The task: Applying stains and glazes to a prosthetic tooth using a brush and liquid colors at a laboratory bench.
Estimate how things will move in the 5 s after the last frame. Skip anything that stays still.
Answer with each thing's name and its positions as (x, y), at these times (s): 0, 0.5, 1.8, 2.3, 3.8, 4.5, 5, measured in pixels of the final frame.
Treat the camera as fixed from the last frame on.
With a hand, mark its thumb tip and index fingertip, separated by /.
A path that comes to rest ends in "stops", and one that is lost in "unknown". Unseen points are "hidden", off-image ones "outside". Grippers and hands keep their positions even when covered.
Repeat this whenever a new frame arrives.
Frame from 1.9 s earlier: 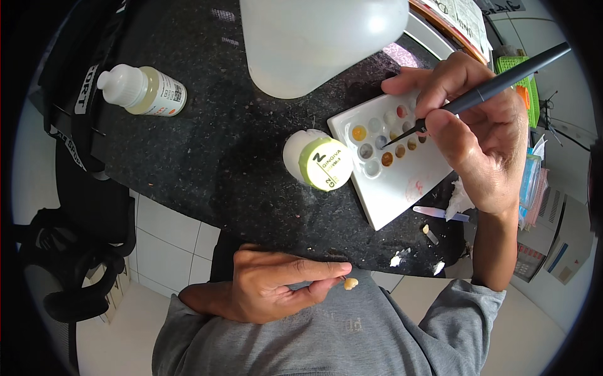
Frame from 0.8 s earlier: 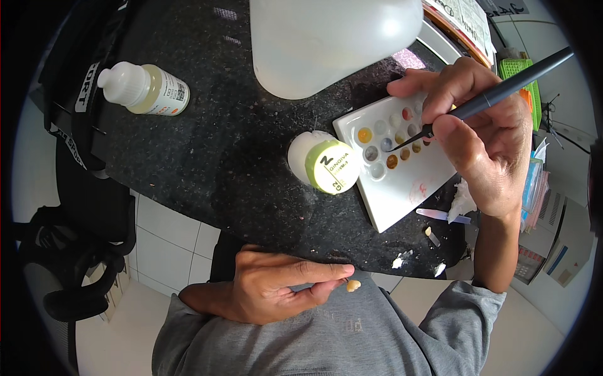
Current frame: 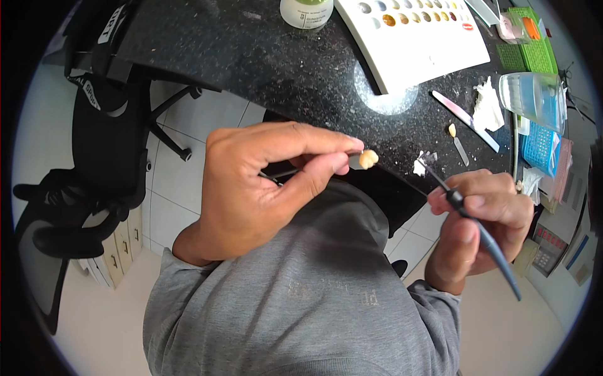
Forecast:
dark-handled fine brush: (476, 227) (447, 238) (466, 235) (521, 13) outside (442, 236) (431, 231)
prosthetic tooth clamped on metal forceps: (367, 159) (363, 145) (364, 146) (359, 174) (361, 186) (356, 146) (356, 147)
left hand: (335, 153)/(353, 142) (332, 146)/(344, 137) (331, 147)/(345, 142) (331, 167)/(346, 153) (336, 185)/(352, 160) (342, 153)/(348, 144) unknown
right hand: (456, 221)/(479, 198) (422, 212)/(440, 200) (435, 214)/(460, 202) (485, 5)/(469, 1) outside (412, 215)/(448, 207) (407, 209)/(432, 197)

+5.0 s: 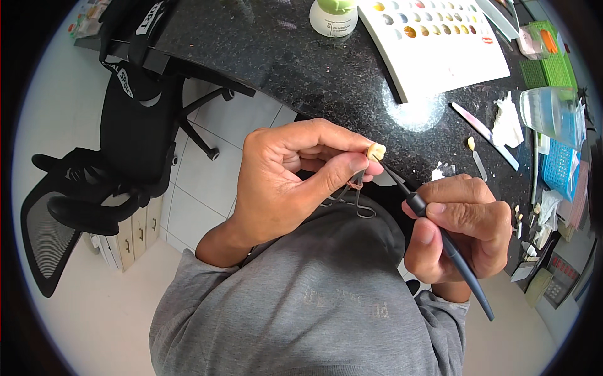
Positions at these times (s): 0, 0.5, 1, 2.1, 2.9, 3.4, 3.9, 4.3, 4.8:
dark-handled fine brush: (443, 238) (440, 238) (442, 232) (444, 239) (453, 245) (558, 101) (501, 2) (498, 9) (496, 10)
prosthetic tooth clamped on metal forceps: (376, 153) (376, 154) hidden (377, 157) (375, 155) (363, 176) (362, 194) stops
right hand: (421, 215)/(445, 204) (413, 220)/(441, 207) (420, 213)/(447, 203) (407, 222)/(441, 212) (418, 230)/(450, 223) (538, 82)/(523, 73) (477, 2)/(472, 16) (467, 21)/(463, 27) (469, 23)/(463, 27)

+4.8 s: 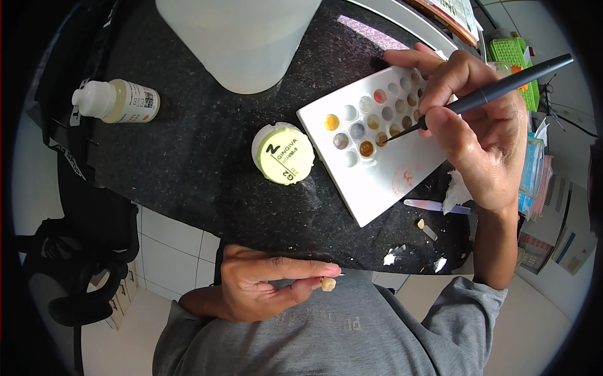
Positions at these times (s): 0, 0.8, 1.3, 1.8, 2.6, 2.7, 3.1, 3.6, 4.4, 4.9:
dark-handled fine brush: (479, 97) (454, 314) (410, 314) (401, 316) (401, 315) (401, 313) (405, 315) (516, 178) (497, 140) (497, 141)
prosthetic tooth clamped on metal forceps: (328, 284) (341, 253) (332, 251) (334, 252) (335, 253) (335, 253) (336, 251) (328, 264) (335, 277) (338, 276)
left hand: (318, 280)/(334, 265) (325, 258)/(332, 246) (320, 254)/(326, 244) (320, 255)/(327, 247) (320, 258)/(328, 247) (320, 257)/(328, 246) (321, 256)/(330, 245) (317, 262)/(327, 250) (319, 273)/(332, 259) (321, 273)/(337, 257)
right hand: (439, 119)/(430, 115) (448, 330)/(455, 292) (382, 298)/(407, 296) (382, 309)/(401, 296) (377, 303)/(397, 298) (373, 299)/(394, 296) (379, 301)/(397, 299) (493, 166)/(477, 152) (439, 136)/(437, 131) (440, 134)/(438, 130)

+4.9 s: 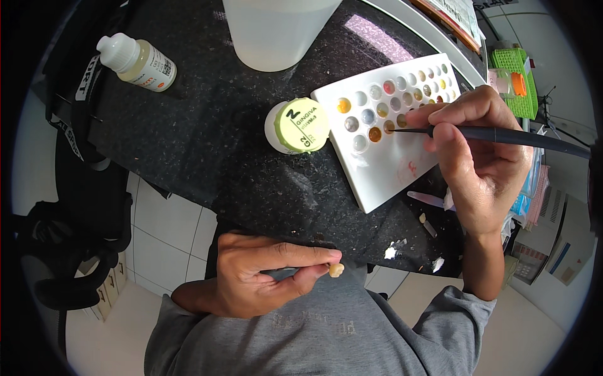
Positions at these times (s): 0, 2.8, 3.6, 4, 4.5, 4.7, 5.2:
dark-handled fine brush: (496, 135) (505, 168) (483, 171) (478, 179) (413, 307) (396, 308) (392, 308)
prosthetic tooth clamped on metal forceps: (335, 270) (325, 258) (328, 267) (330, 271) (331, 243) (326, 242) (322, 241)
left hand: (317, 267)/(335, 250) (315, 256)/(324, 243) unknown
right hand: (441, 127)/(439, 124) (477, 146)/(470, 137) (433, 144)/(439, 138) (432, 151)/(439, 141) (381, 297)/(415, 286) (364, 290)/(392, 289) (370, 292)/(389, 287)

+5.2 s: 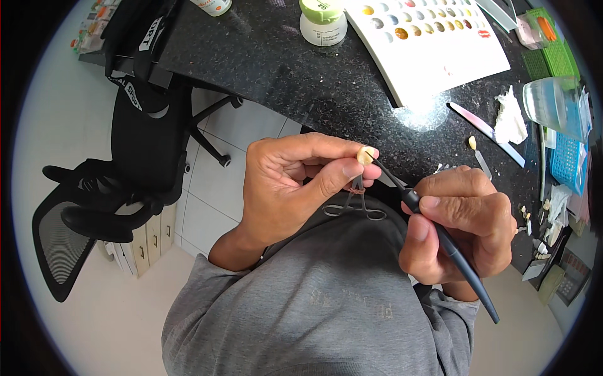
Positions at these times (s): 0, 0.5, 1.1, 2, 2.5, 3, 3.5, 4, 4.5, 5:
dark-handled fine brush: (441, 236) (438, 233) (437, 237) (441, 244) (535, 226) (520, 227) (509, 227) (370, 234) (418, 275) (446, 286)
prosthetic tooth clamped on metal forceps: (366, 156) (366, 157) (363, 158) (364, 158) (333, 159) (347, 183) (358, 196) (306, 179) (363, 215) (431, 245)
tooth shade guide tab: (480, 157) (480, 157) (480, 157) (480, 157) (480, 157) (480, 157) (474, 176) (333, 221) (391, 256) (442, 257)
left hand: (355, 161)/(366, 150) (356, 162)/(367, 151) (356, 160)/(361, 149) (361, 160)/(365, 147) (335, 161)/(347, 150) (354, 185)/(366, 173) (362, 204)/(377, 202) (301, 193)/(320, 188) (358, 225)/(372, 225) (429, 253)/(432, 256)
right hand: (416, 211)/(438, 199) (411, 214)/(437, 199) (412, 219)/(435, 206) (416, 216)/(435, 208) (519, 192)/(530, 182) (500, 194)/(511, 186) (502, 189)/(508, 184) (342, 227)/(340, 220) (393, 263)/(395, 260) (442, 266)/(444, 263)

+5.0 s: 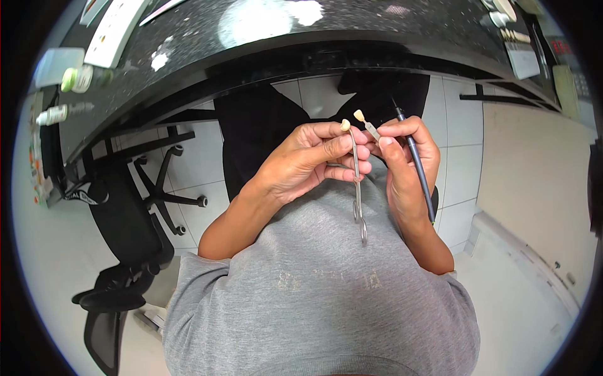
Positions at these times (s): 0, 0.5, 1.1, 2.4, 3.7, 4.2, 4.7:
dark-handled fine brush: (416, 158) (438, 168) (448, 162) (475, 169) hidden hidden hidden
prosthetic tooth clamped on metal forceps: (346, 125) (383, 131) (393, 124) (347, 114) (125, 161) stops
tooth shade guide tab: (368, 126) (400, 136) (410, 131) (422, 123) hidden hidden hidden
left hand: (347, 135)/(365, 137) (384, 140)/(398, 146) (393, 132)/(408, 140) (349, 126)/(363, 128) (126, 155)/(134, 140) (125, 155)/(134, 139) (127, 156)/(137, 144)
right hand: (385, 137)/(385, 132) (412, 150)/(414, 144) (420, 145)/(423, 138) (436, 142)/(442, 130) outside (118, 6)/(118, 0) outside

